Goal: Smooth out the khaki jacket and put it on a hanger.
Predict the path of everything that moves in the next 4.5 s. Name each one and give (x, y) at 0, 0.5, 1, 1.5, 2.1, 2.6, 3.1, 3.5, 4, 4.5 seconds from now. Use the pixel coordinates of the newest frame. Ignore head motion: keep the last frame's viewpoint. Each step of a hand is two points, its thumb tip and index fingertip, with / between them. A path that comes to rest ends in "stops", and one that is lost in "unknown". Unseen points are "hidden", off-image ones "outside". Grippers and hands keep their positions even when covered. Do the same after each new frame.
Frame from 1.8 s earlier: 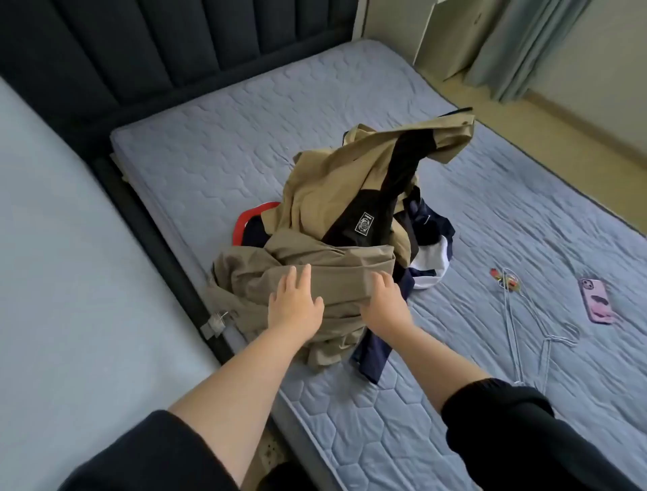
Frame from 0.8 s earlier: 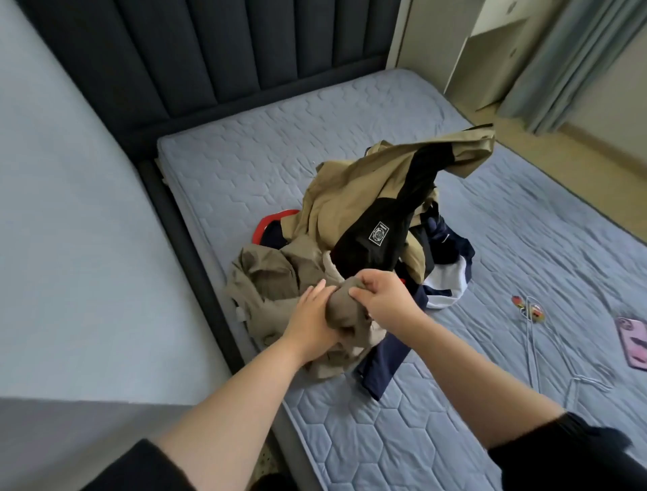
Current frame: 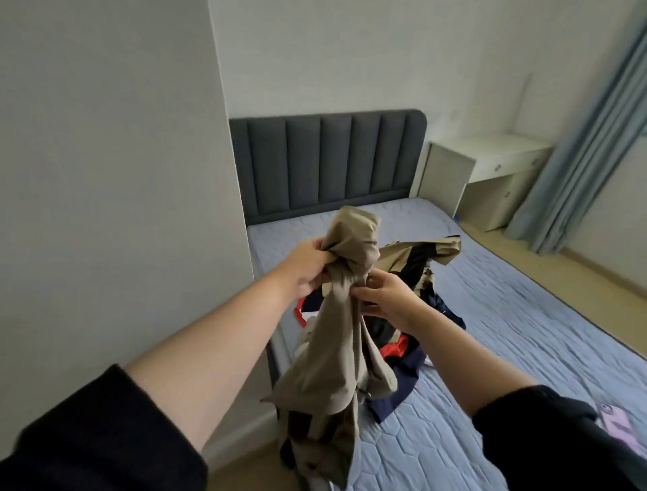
khaki hooded zip jacket: (334, 349) outside outside outside outside outside outside outside outside outside
left hand: (334, 258)/(350, 247) (168, 476)/(195, 382) outside outside outside outside outside outside outside outside/(45, 482)
right hand: (348, 294)/(345, 274) (196, 307)/(191, 313) (116, 402)/(145, 385) outside outside (109, 462)/(124, 476) outside (74, 431)/(25, 461) (73, 408)/(2, 443) (232, 399)/(218, 392)

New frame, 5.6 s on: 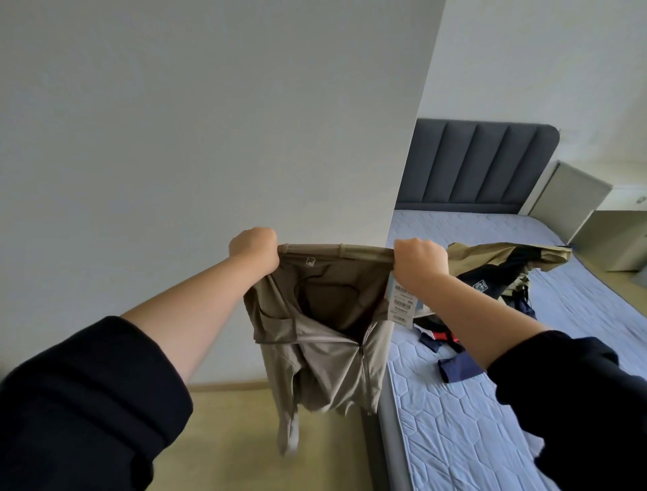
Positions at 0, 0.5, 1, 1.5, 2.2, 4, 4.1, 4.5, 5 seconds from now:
khaki hooded zip jacket: (323, 339) (329, 332) (323, 358) (326, 357) (332, 336) (395, 373) (405, 371) (475, 371) (523, 375)
left hand: (258, 254)/(265, 259) (274, 250)/(297, 251) (265, 253)/(281, 252) (279, 251)/(303, 254) (283, 240)/(306, 242) (367, 310)/(366, 304) (381, 306)/(376, 299) (481, 280)/(485, 269) (495, 294)/(497, 290)
right hand: (411, 259)/(405, 263) (406, 268)/(391, 271) (404, 266)/(404, 263) (391, 276)/(384, 284) (416, 256)/(416, 265) unknown

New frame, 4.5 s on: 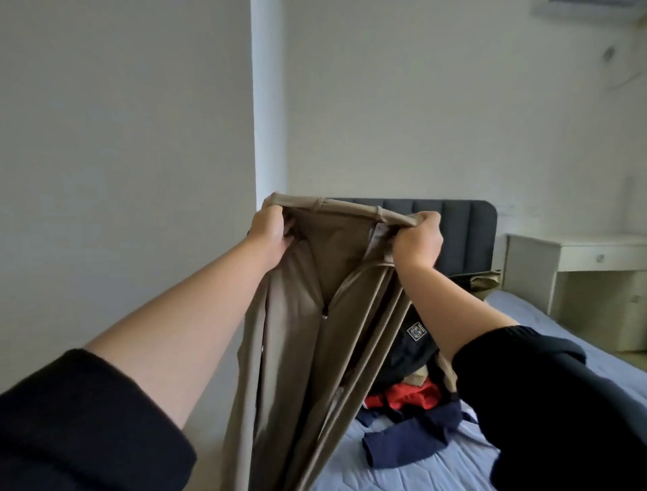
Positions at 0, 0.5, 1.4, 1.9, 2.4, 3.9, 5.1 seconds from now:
khaki hooded zip jacket: (315, 349) (397, 363) (389, 428) (399, 482) (389, 481) outside outside
left hand: (282, 199)/(289, 189) (323, 233)/(337, 239) (346, 315)/(340, 304) outside (263, 465)/(264, 456) outside outside
right hand: (416, 232)/(415, 219) (458, 237)/(457, 221) (394, 319)/(399, 297) outside outside outside outside

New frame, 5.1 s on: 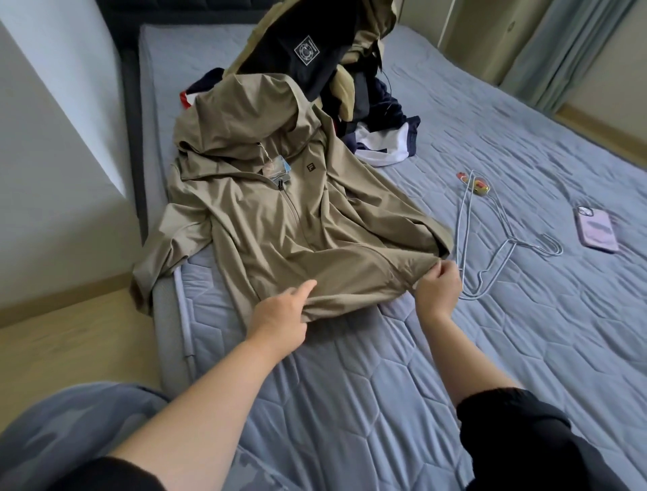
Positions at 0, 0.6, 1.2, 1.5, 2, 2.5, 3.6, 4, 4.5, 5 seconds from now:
khaki hooded zip jacket: (298, 223) (293, 216) (298, 221) (302, 223) (302, 226) (294, 222) (303, 233) (303, 237) (304, 235) (318, 245)
left hand: (302, 314)/(314, 277) (224, 276)/(236, 258) (249, 290)/(262, 290) (226, 294)/(242, 289) (243, 293)/(254, 293) (224, 297)/(226, 284) (292, 345)/(310, 356) (323, 379)/(319, 383) (333, 313)/(301, 292) (369, 352)/(383, 319)
right hand: (438, 266)/(430, 272) (405, 277)/(401, 261) (438, 263)/(434, 258) (496, 250)/(493, 239) (401, 267)/(388, 268) (422, 258)/(410, 250) (409, 299)/(416, 295) (448, 309)/(450, 309) (382, 265)/(396, 244) (492, 285)/(497, 275)

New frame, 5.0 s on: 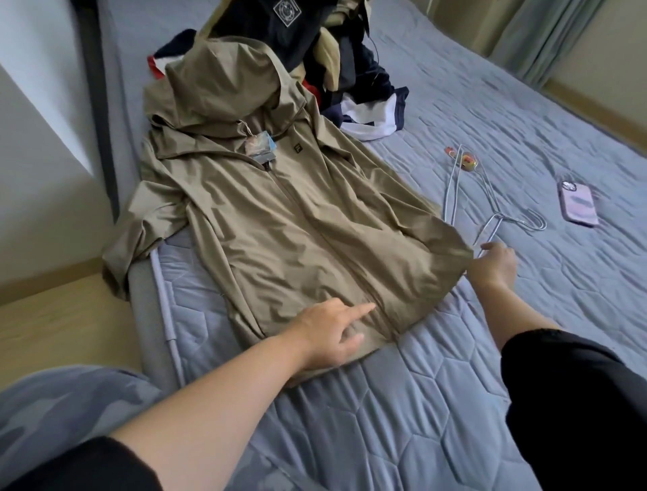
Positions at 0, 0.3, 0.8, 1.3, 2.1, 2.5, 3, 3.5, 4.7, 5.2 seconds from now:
khaki hooded zip jacket: (303, 223) (299, 227) (297, 227) (290, 225) (289, 219) (288, 216) (288, 212) (296, 234) stops
left hand: (357, 330)/(371, 297) (279, 296)/(285, 284) (259, 334)/(258, 320) (249, 290)/(266, 296) (289, 290)/(290, 247) (292, 278)/(279, 285) (252, 246)/(230, 274) (293, 321)/(289, 327) (310, 276)/(306, 250) (305, 272)/(300, 245)
right hand: (479, 260)/(484, 251) (407, 250)/(401, 238) (268, 284)/(268, 272) (283, 257)/(272, 276) (310, 294)/(295, 295) (317, 308)/(320, 299) (376, 290)/(374, 277) (340, 324)/(339, 318) (438, 258)/(446, 267) (447, 218)/(443, 218)

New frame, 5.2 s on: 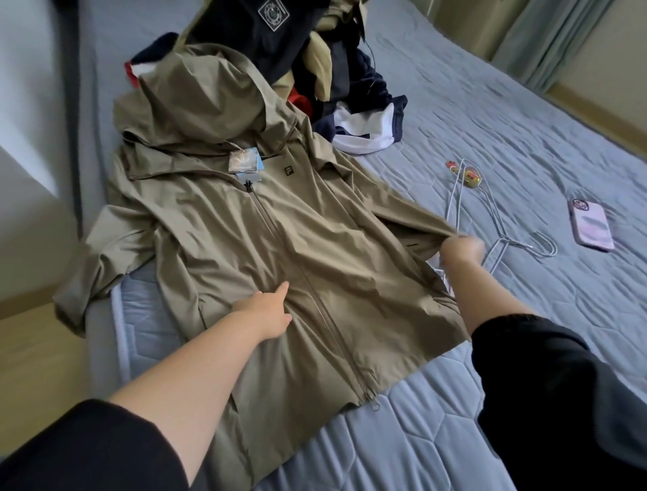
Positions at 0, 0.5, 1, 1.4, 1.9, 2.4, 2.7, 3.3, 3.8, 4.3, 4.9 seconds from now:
left hand: (289, 308)/(284, 275) (290, 309)/(284, 277) (178, 274)/(187, 263) (75, 254)/(90, 251) (90, 260)/(92, 260) (202, 302)/(189, 312) (169, 324)/(156, 323) (294, 373)/(289, 330) (293, 370)/(290, 329) stops
right hand: (448, 245)/(443, 245) (436, 230)/(469, 227) (254, 252)/(265, 220) (184, 269)/(225, 241) (195, 264)/(222, 241) (248, 296)/(247, 270) (285, 293)/(298, 265) (361, 339)/(361, 327) (419, 310)/(443, 295) (456, 292)/(446, 296) (459, 331)/(483, 320)

